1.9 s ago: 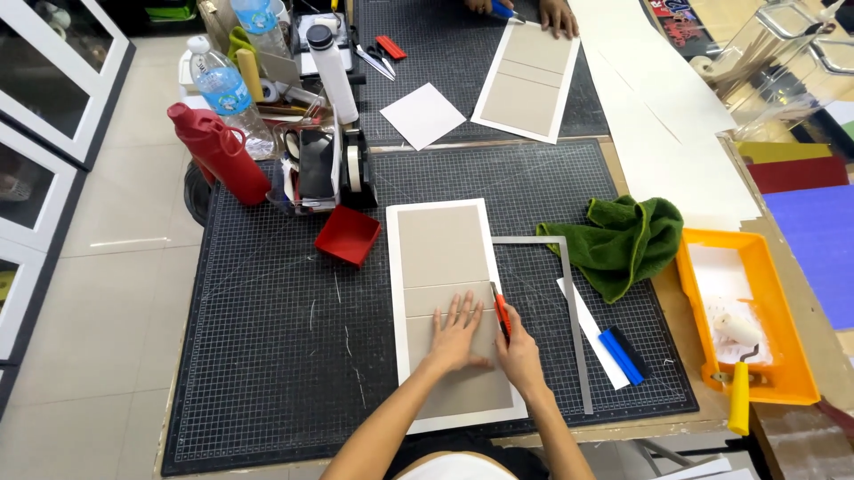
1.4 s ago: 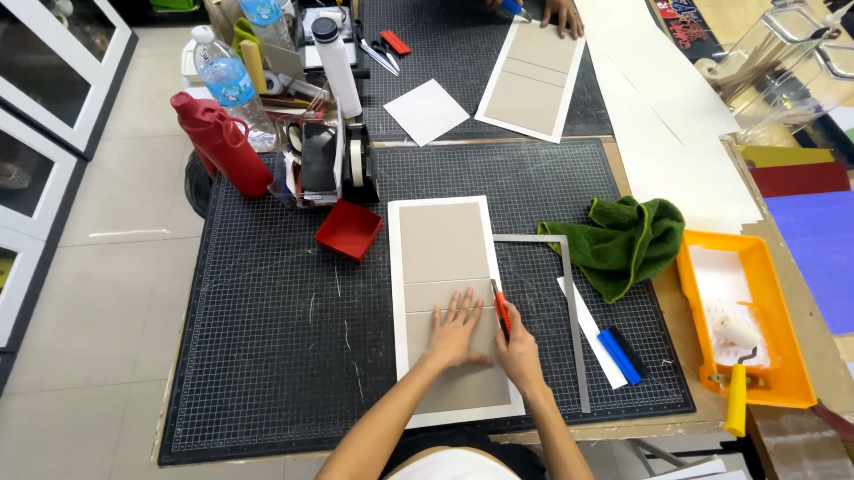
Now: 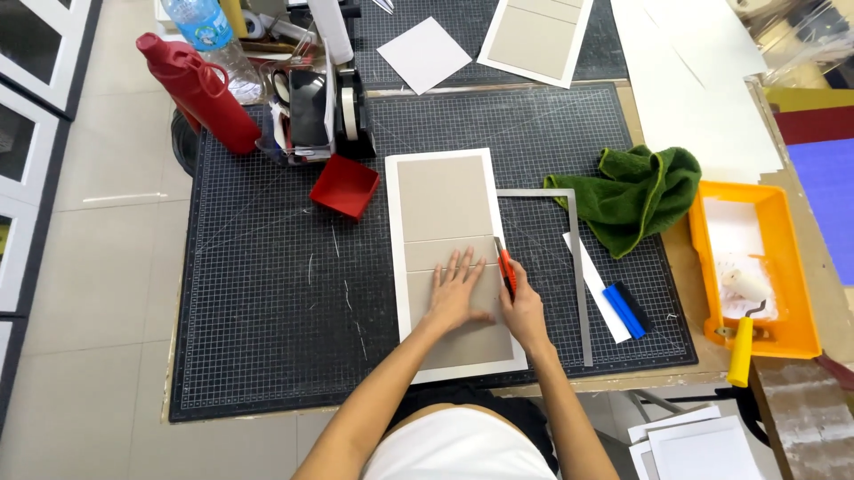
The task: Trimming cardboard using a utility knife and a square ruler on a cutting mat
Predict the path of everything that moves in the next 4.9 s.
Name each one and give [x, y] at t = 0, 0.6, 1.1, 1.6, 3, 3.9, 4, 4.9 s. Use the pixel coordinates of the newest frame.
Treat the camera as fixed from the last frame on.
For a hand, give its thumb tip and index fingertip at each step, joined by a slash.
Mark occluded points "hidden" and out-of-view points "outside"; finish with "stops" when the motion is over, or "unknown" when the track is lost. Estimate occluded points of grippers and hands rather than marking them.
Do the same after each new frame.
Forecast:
orange utility knife: [507, 271] [508, 272] [570, 284] [576, 291] [566, 289] stops
left hand: [491, 322]/[485, 260] [486, 308]/[478, 272] [478, 298]/[474, 271] stops
right hand: [502, 289]/[508, 261] [504, 287]/[514, 258] [561, 308]/[572, 283] [566, 312]/[576, 290] [557, 311]/[568, 288] stops

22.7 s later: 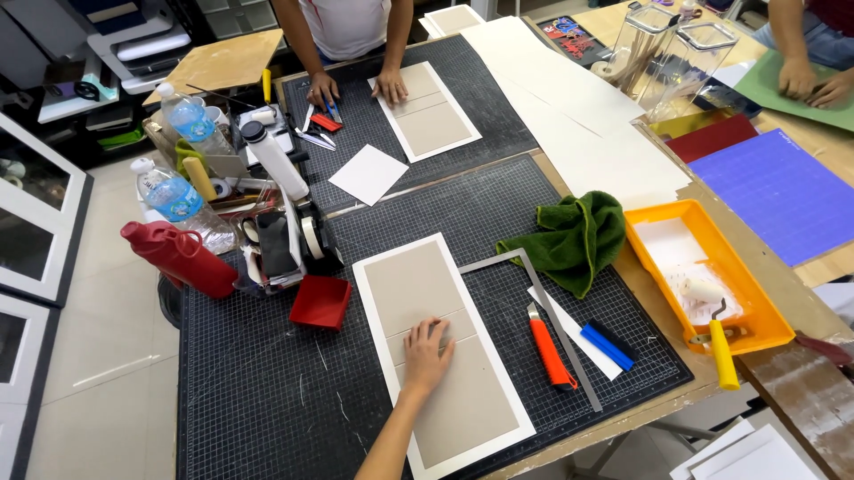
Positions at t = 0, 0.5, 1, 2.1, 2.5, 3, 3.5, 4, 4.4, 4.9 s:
orange utility knife: [547, 348] [547, 348] [547, 348] [472, 326] [472, 323] [471, 322] [483, 351] [515, 420] [545, 457] [540, 349]
left hand: [453, 342]/[449, 324] [453, 342]/[450, 325] [453, 336]/[449, 318] [474, 376]/[458, 322] stops

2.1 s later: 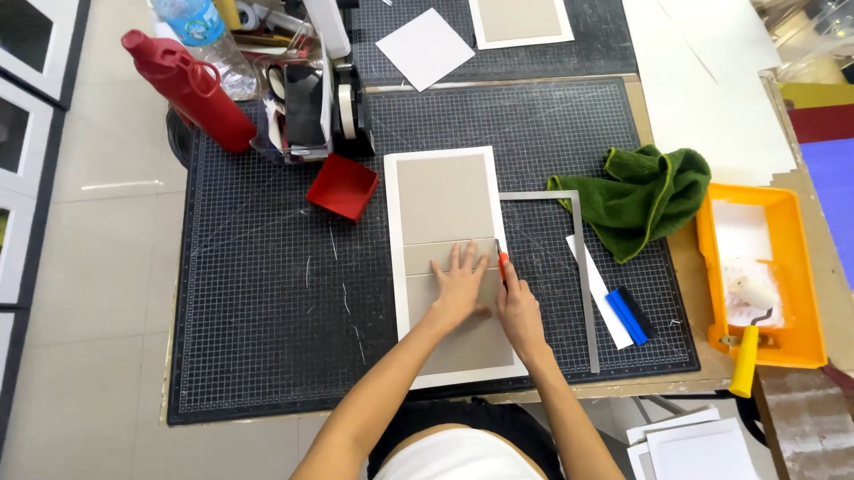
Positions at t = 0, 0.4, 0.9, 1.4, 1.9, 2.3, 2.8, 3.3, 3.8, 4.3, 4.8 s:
orange utility knife: [504, 271] [505, 267] [505, 266] [509, 300] [521, 375] [541, 417] [569, 315] [585, 314] stops
right hand: [502, 290]/[504, 263] [505, 281]/[504, 258] [505, 285]/[505, 260] [512, 316]/[510, 291] [525, 401]/[521, 366] [543, 433]/[540, 399] [554, 332]/[563, 323] [568, 318]/[576, 313] [568, 318]/[574, 313] [568, 319]/[581, 308] [568, 319]/[582, 307]

